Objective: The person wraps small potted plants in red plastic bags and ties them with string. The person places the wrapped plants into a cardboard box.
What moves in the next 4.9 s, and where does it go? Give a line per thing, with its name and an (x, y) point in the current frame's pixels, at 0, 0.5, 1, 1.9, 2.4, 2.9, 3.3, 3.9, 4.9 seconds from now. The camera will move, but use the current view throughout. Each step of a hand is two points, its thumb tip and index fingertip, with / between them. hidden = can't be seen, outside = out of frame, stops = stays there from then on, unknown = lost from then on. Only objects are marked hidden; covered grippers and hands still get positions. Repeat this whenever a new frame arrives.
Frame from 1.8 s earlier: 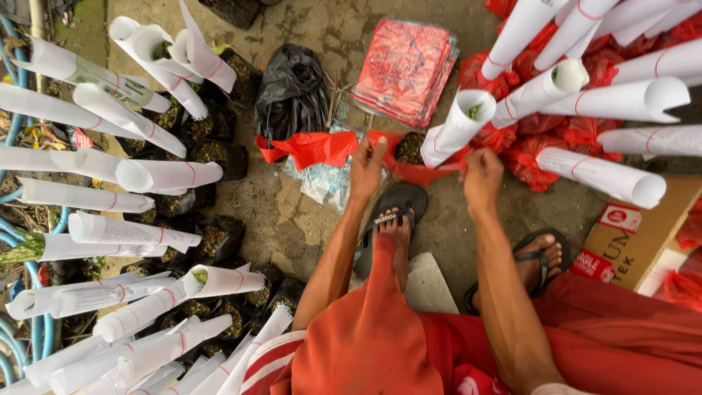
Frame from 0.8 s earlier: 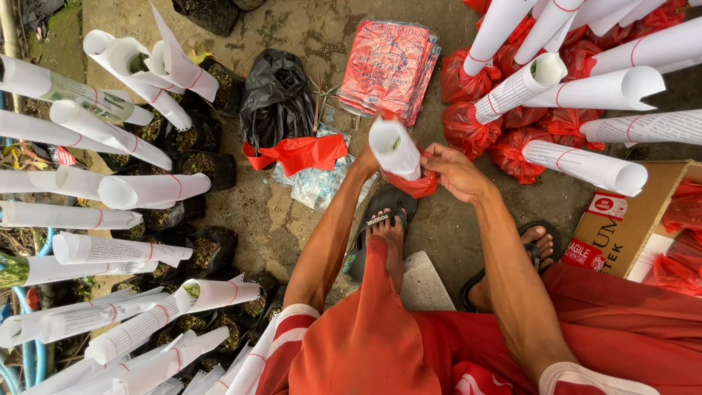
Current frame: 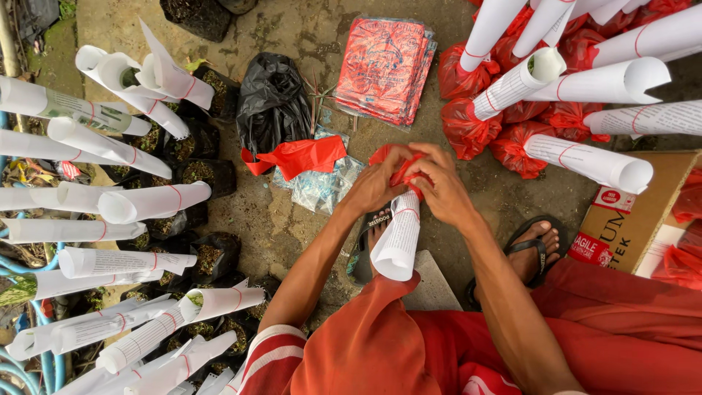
potted plant in white paper sleeve: (400, 225) (416, 232) (417, 230) (415, 200) (402, 139) (420, 153) (431, 160) (433, 156) (406, 184)
red plastic bag: (397, 162) (415, 171) (405, 165) (416, 174) (410, 170) (413, 177) (419, 178) (414, 175) (408, 155)
left hand: (406, 190)/(404, 160) (416, 189)/(411, 153) (418, 188)/(410, 164) (419, 170)/(422, 162) (391, 143)/(391, 132) (402, 143)/(401, 146) (408, 157)/(414, 147) (407, 174)/(411, 150) (395, 159)/(400, 159)
right hand: (413, 180)/(413, 175) (424, 170)/(424, 172) (423, 172)/(430, 174) (427, 157)/(418, 159) (431, 145)/(433, 154) (446, 140)/(444, 149) (435, 156)/(432, 146) (422, 176)/(436, 145) (437, 153)/(431, 155)

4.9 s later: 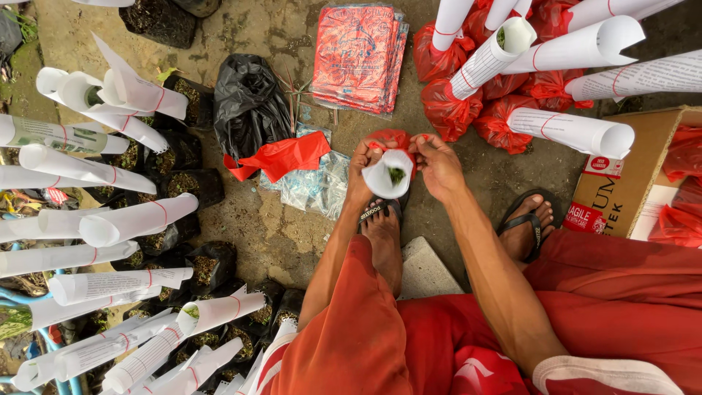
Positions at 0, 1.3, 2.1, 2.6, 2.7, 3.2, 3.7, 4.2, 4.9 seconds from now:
potted plant in white paper sleeve: (389, 173) (405, 207) (415, 123) (539, 182) (567, 182) (583, 148) (579, 162) stops
red plastic bag: (389, 144) (397, 148) (408, 150) (480, 161) (504, 160) (535, 158) (540, 172) stops
red plastic bag: (282, 156) (282, 156) (282, 156) (282, 156) (282, 156) (282, 156) (282, 156) (320, 121) (225, 133)
red plastic bag: (282, 156) (282, 156) (282, 156) (282, 156) (282, 156) (282, 156) (282, 156) (320, 122) (223, 134)
clear plastic wrapper: (314, 188) (314, 188) (314, 188) (314, 188) (314, 188) (314, 188) (314, 188) (348, 181) (278, 113)
left hand: (378, 149)/(383, 149) (402, 165)/(385, 149) (382, 138)/(381, 128) (458, 171)/(459, 147) (459, 175)/(462, 155) (325, 187)/(310, 172) (265, 173)/(260, 151) (317, 139)/(326, 144) (255, 158)/(245, 144)
right hand: (420, 139)/(415, 141) (409, 156)/(412, 160) (417, 156)/(425, 135) (456, 175)/(506, 171) (480, 174)/(537, 181) (530, 157)/(583, 160) (431, 173)/(463, 162) (353, 168)/(358, 154) (319, 153)/(301, 130)

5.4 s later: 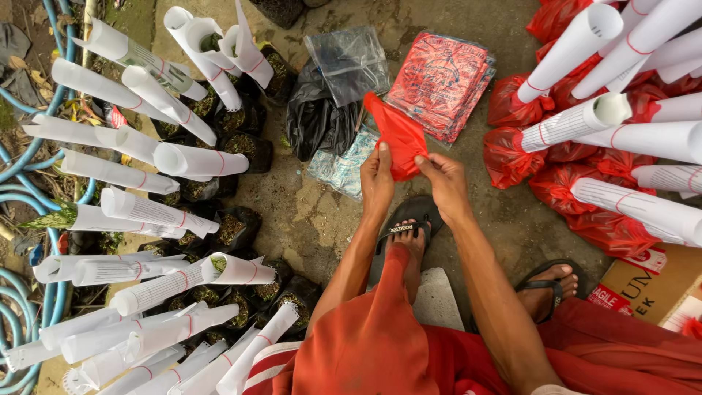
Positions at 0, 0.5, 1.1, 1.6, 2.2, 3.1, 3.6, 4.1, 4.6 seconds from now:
red plastic bag: (397, 136) (417, 149) (432, 149) (434, 152) (461, 172) (435, 174) (444, 184) (421, 165) (425, 173)
red plastic bag: (397, 136) (417, 149) (431, 151) (434, 154) (312, 138) (322, 143) stops
left hand: (384, 147)/(401, 152) (378, 147)/(380, 138) (393, 151)/(399, 150) (428, 172)/(425, 169) (364, 144)/(324, 131) (415, 159)/(415, 148) (439, 172)/(437, 175) (378, 149)/(384, 160) (401, 170)/(399, 150)
right hand: (418, 158)/(412, 161) (430, 169)/(434, 173) (449, 162)/(451, 167) (441, 167)/(443, 171) (492, 150)/(489, 161) (443, 166)/(438, 165) (449, 169)/(463, 183) (473, 169)/(474, 168) (453, 177)/(453, 167)

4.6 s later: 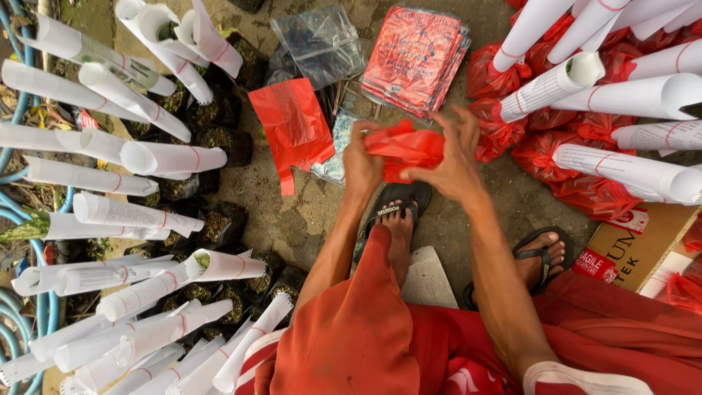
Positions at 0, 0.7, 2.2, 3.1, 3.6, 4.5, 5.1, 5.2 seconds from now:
red plastic bag: (405, 150) (412, 158) (407, 152) (401, 173) (397, 167) (402, 158) (425, 148) (425, 151)
potted plant in white paper sleeve: (189, 158) (189, 158) (359, 104) (405, 119) (400, 111) (384, 128) (399, 135) (405, 143)
left hand: (380, 149)/(376, 128) (377, 151)/(368, 138) (350, 140)/(357, 134) (378, 137)/(372, 136) (377, 131)/(379, 134) (363, 139)/(355, 150) (378, 133)/(372, 129) (388, 153)/(382, 143)
right hand: (433, 153)/(432, 142) (453, 151)/(462, 154) (416, 137)/(417, 146) (437, 153)/(435, 161) (429, 156)/(425, 160) (446, 132)/(446, 139) (452, 133)/(457, 130) (437, 140)/(442, 140)

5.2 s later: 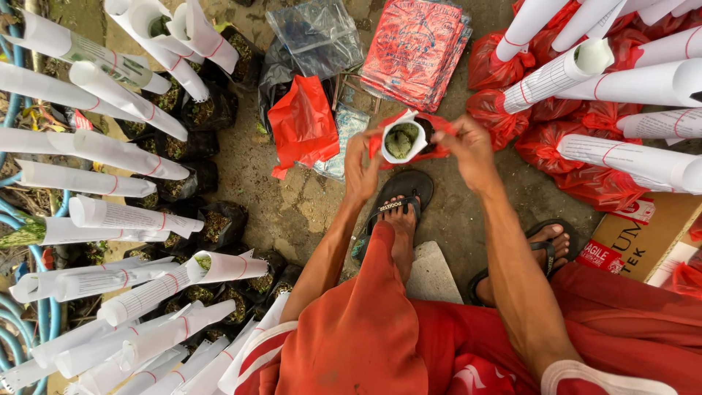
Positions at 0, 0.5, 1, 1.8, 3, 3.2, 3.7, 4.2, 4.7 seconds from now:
red plastic bag: (426, 145) (423, 128) (420, 130) (422, 129) (416, 136) (425, 141) (415, 135) (414, 136) (417, 149)
potted plant in white paper sleeve: (406, 138) (394, 122) (384, 111) (390, 109) (387, 104) (405, 125) (412, 108) (397, 119) (404, 123)
left hand: (387, 148)/(381, 138) (413, 161)/(424, 151) (408, 152)/(408, 131) (410, 157)/(401, 144) (391, 151)/(387, 157) (407, 149)/(408, 151) (412, 148)/(403, 142) (412, 152)/(396, 148) (410, 155)/(409, 150)
right hand: (437, 132)/(442, 133) (439, 146)/(438, 134) (426, 157)/(420, 150) (413, 156)/(415, 152) (436, 115)/(445, 113) (432, 128)/(435, 127) (434, 161)/(424, 157) (422, 146)/(420, 147) (422, 143)/(422, 148)

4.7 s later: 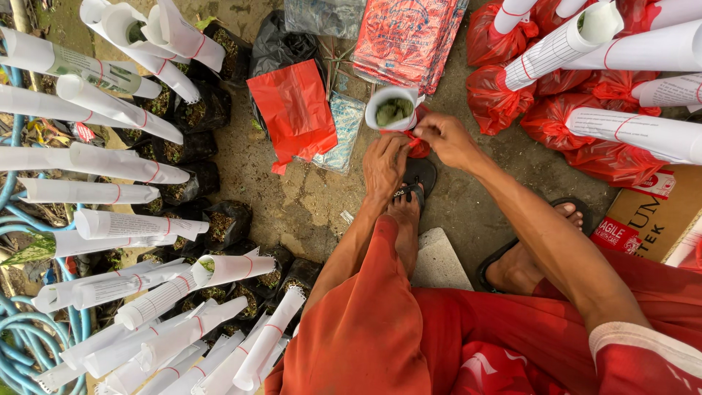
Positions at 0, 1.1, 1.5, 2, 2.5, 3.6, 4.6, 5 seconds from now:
red plastic bag: (414, 139) (535, 115) outside outside hidden hidden hidden hidden
red plastic bag: (293, 112) (293, 112) (293, 112) (293, 112) (293, 112) (358, 113) (393, 126) (392, 109)
potted plant in white paper sleeve: (397, 113) (653, 17) outside outside hidden hidden hidden hidden
left hand: (406, 147)/(404, 142) (455, 120)/(458, 107) (506, 173)/(505, 166) (502, 171)/(501, 164) (373, 121)/(341, 101) (335, 115)/(315, 104) (399, 126)/(360, 106) (388, 131)/(366, 119)
right hand: (418, 132)/(420, 137) (542, 149)/(589, 49) outside outside (582, 158)/(629, 128) (388, 122)/(371, 102) (397, 106)/(387, 123) (401, 117)/(410, 121)

